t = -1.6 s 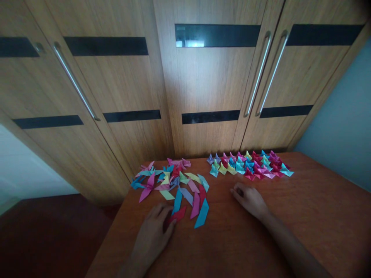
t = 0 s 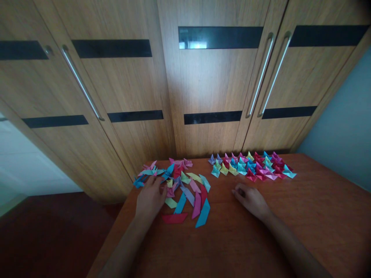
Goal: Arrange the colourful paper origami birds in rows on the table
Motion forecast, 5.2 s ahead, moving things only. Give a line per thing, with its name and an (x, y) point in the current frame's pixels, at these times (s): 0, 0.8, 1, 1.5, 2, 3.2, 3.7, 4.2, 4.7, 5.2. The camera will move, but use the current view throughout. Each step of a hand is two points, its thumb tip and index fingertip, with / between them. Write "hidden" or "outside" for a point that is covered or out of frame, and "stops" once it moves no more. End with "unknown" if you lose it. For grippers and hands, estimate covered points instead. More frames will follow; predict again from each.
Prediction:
small yellow origami piece: (169, 183) (169, 177) (183, 178) (230, 190) (242, 185) hidden hidden (242, 175) stops
left hand: (165, 186)/(165, 181) (165, 178)/(168, 175) (178, 179)/(182, 177) (222, 192)/(226, 188) (238, 188)/(242, 188) (244, 181)/(247, 181) (246, 182)/(249, 182) (218, 182)/(219, 183) (178, 170)/(179, 166) (191, 161)/(192, 160)
right hand: (234, 191)/(238, 196) (235, 191)/(238, 196) (232, 191)/(233, 195) (236, 186)/(236, 191) (254, 187)/(255, 191) (254, 188)/(255, 192) (254, 188)/(255, 192) (247, 182)/(249, 184) stops

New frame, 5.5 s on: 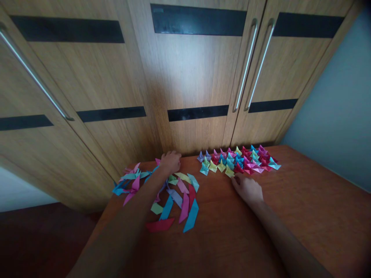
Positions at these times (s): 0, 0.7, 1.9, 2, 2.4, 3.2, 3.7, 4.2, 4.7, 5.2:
small pink origami piece: (179, 161) (182, 157) (212, 204) (213, 202) (218, 184) (223, 174) (224, 175) (220, 174) stops
left hand: (179, 162)/(181, 159) (179, 159)/(182, 156) (207, 209)/(210, 205) (206, 208)/(210, 204) (215, 190)/(220, 187) (223, 176)/(225, 178) (224, 178)/(227, 178) (187, 180)/(189, 177) (172, 182)/(175, 182) (175, 183)/(177, 179)
right hand: (233, 178)/(236, 180) (229, 181)/(231, 184) (216, 196)/(216, 199) (217, 195)/(215, 197) (230, 188)/(231, 192) stops

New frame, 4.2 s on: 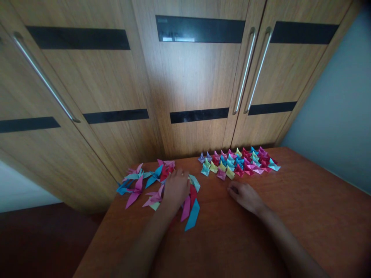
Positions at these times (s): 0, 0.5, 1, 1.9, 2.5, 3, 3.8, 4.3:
small light green origami piece: hidden hidden hidden (193, 189) (203, 203) (209, 199) (214, 173) (215, 173)
left hand: (189, 180)/(190, 177) (174, 182)/(177, 182) (177, 183)/(179, 179) (184, 193)/(189, 190) (196, 204)/(199, 199) (200, 201)/(203, 199) (215, 181)/(216, 184) (215, 181)/(217, 182)
right hand: (231, 190)/(232, 194) (230, 189)/(231, 193) (230, 189)/(231, 193) (216, 189)/(212, 190) (208, 200)/(210, 205) (218, 190)/(218, 199) (222, 191)/(223, 197) (223, 191)/(224, 197)

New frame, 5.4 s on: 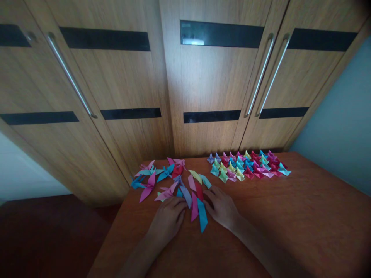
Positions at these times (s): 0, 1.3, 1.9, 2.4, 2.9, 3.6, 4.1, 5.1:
pink origami crane: (166, 193) (165, 190) (168, 187) (206, 206) (200, 193) (199, 202) (202, 208) (199, 194)
magenta folded paper strip: (194, 207) (191, 217) stops
left hand: (182, 211)/(190, 209) (162, 194)/(166, 189) (162, 192)/(165, 188) (200, 202)/(206, 200) (195, 195)/(198, 198) (194, 206)/(199, 206) (199, 203)/(200, 210) (189, 198)/(189, 199)
right hand: (205, 202)/(202, 194) (205, 195)/(198, 187) (206, 193)/(202, 185) (207, 195)/(210, 204) (207, 191)/(207, 194) (203, 201)/(202, 203) (209, 199)/(209, 205) (213, 191)/(211, 191)

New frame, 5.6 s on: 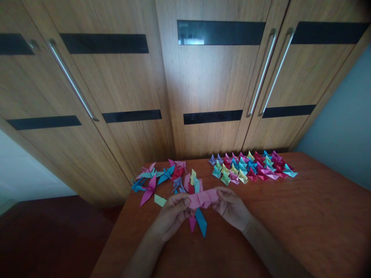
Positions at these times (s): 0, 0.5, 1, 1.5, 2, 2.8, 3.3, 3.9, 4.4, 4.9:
pink origami crane: (203, 198) (194, 191) (208, 194) (226, 193) (228, 191) (228, 189) (229, 189) stops
lavender origami crane: (178, 185) (178, 185) (178, 185) (178, 185) (178, 185) (178, 185) (178, 185) (178, 185) (178, 188) (207, 204)
left hand: (191, 202)/(192, 203) (189, 194)/(190, 196) (198, 200)/(198, 208) (198, 200)/(200, 208) (198, 200)/(200, 208) (198, 200)/(199, 208) (197, 199)/(199, 208) (174, 186)/(174, 185) (174, 190)/(175, 192) (204, 211)/(205, 211)
right hand: (217, 193)/(213, 192) (222, 187)/(219, 189) (215, 197)/(215, 200) (232, 195)/(234, 198) (234, 193)/(237, 197) (233, 193)/(236, 196) (233, 192)/(237, 196) (213, 209)/(214, 213) (213, 210)/(214, 213) (213, 205)/(209, 203)

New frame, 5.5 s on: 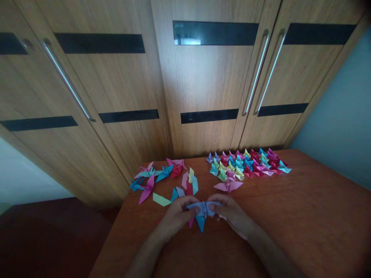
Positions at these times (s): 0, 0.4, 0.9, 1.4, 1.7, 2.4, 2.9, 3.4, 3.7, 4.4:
lavender origami crane: (205, 208) (205, 210) (212, 216) (199, 192) (203, 192) (245, 182) (251, 187) (250, 183) stops
left hand: (202, 208)/(202, 209) (199, 210)/(200, 211) (190, 219)/(194, 221) (193, 200)/(194, 203) (199, 200)/(198, 203) (200, 202)/(201, 209) stops
right hand: (210, 205)/(208, 206) (214, 208)/(211, 213) (233, 211)/(227, 214) (226, 187)/(226, 199) (212, 202)/(213, 198) (247, 189)/(250, 192) (254, 191)/(258, 195) (249, 187)/(253, 192) stops

